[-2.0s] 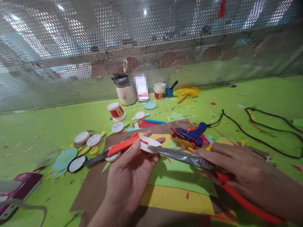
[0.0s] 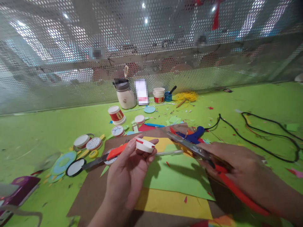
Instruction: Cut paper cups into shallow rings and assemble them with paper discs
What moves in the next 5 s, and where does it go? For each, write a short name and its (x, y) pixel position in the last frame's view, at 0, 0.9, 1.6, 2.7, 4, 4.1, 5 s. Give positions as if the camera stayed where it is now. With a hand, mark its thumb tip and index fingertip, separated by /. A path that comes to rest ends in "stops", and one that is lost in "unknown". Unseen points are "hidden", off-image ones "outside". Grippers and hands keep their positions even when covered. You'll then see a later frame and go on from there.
shallow white paper cup base with red trim: (145, 146) (142, 144) (143, 148) (158, 149) (173, 162) (173, 162) (179, 166)
large scissors with red and yellow handles: (208, 158) (187, 163) (184, 170) (192, 184) stops
left hand: (137, 140)/(146, 137) (134, 141)/(143, 130) (135, 151)/(138, 134) (151, 150)/(157, 142) (166, 158)/(174, 157) (165, 156)/(172, 155) (171, 162)/(173, 153)
right hand: (211, 161)/(197, 152) (192, 170)/(186, 159) (192, 175)/(177, 164) (194, 165)/(186, 159) (181, 171)/(180, 166) (181, 171)/(181, 168) (185, 178)/(175, 165)

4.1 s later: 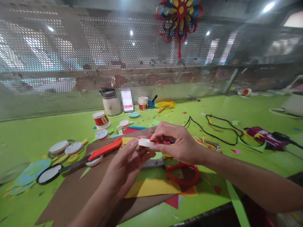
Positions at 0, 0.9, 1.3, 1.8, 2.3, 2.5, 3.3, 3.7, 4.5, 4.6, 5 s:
shallow white paper cup base with red trim: (146, 143) (150, 145) (148, 144) (140, 138) (141, 138) (131, 132) (124, 133) (109, 127) (123, 134) (124, 135) (124, 131)
large scissors with red and yellow handles: (164, 163) (164, 163) (164, 163) (164, 163) (164, 163) (164, 163) (165, 163) (169, 150) (172, 147) (171, 147) (190, 115)
left hand: (140, 140)/(146, 139) (145, 143)/(147, 138) (146, 142)/(145, 138) (139, 140)/(136, 128) (139, 142)/(138, 128) (127, 135)/(127, 124) (117, 130)/(124, 122) (101, 127)/(108, 120) (116, 132)/(122, 120) (116, 133)/(123, 121) (115, 127)/(122, 120)
right hand: (151, 148)/(151, 145) (154, 151)/(146, 142) (154, 150)/(147, 144) (164, 143)/(161, 144) (170, 151)/(167, 151) (180, 166)/(167, 156) (174, 168)/(165, 160) (178, 152)/(161, 149) (171, 163)/(160, 155) (170, 160)/(160, 153) (186, 127)/(178, 127)

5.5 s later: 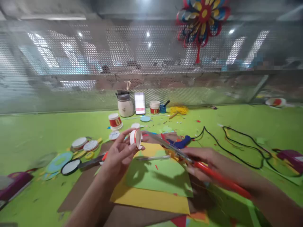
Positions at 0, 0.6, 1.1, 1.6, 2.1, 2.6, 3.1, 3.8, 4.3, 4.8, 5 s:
shallow white paper cup base with red trim: (136, 138) (139, 143) (140, 144) (142, 146) (142, 149) stops
large scissors with red and yellow handles: (188, 160) (188, 167) (188, 168) (191, 171) (188, 175) (185, 174) (185, 175) stops
left hand: (137, 143)/(136, 130) (139, 150)/(142, 133) (139, 151)/(143, 134) (139, 151)/(143, 136) (134, 152)/(142, 138) stops
right hand: (189, 170)/(176, 158) (190, 177)/(178, 177) (192, 179)/(181, 177) (194, 182)/(180, 178) (190, 185)/(180, 187) (188, 192)/(181, 192) (191, 189)/(178, 190) (194, 189)/(177, 186) (196, 190)/(185, 192) (194, 187)/(175, 182) (193, 187)/(180, 188)

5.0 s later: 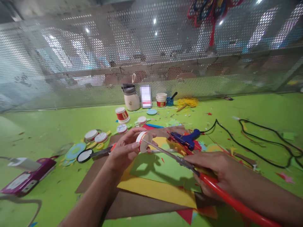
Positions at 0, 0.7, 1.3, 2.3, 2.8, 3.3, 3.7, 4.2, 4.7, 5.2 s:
large scissors with red and yellow handles: (193, 169) (194, 170) (199, 168) (200, 168) (199, 168) (197, 166) (196, 164) (190, 164) (191, 167) (190, 167)
left hand: (139, 144)/(145, 131) (140, 147)/(145, 131) (135, 147)/(146, 131) (135, 148)/(145, 131) (135, 147)/(145, 130) (140, 142)/(149, 130) (138, 139)/(150, 132) (138, 136)/(149, 134) (138, 136)/(150, 135) (137, 134)/(147, 136)
right hand: (199, 183)/(184, 182) (197, 181)/(184, 184) (200, 184)/(196, 194) (198, 186)/(191, 192) (198, 185)/(187, 182) unknown

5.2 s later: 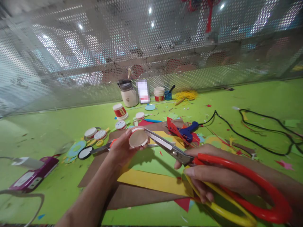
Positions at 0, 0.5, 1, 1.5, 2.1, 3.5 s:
large scissors with red and yellow handles: (185, 158) (184, 156) (185, 155) (185, 155) (184, 152) (184, 153)
right hand: (185, 171)/(199, 191) (184, 163)/(179, 178) (182, 163)/(201, 192) (184, 163)/(206, 192) (181, 160)/(201, 186) (181, 163)/(216, 190)

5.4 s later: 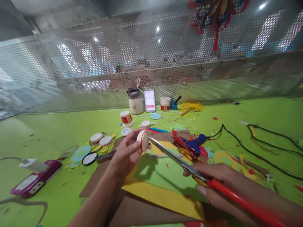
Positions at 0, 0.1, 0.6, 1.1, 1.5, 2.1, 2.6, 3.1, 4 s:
left hand: (141, 142)/(146, 130) (143, 143)/(146, 130) (153, 148)/(144, 130) (155, 149)/(146, 132) (155, 149)/(145, 132) (155, 148)/(143, 132) (153, 149)/(145, 130) stops

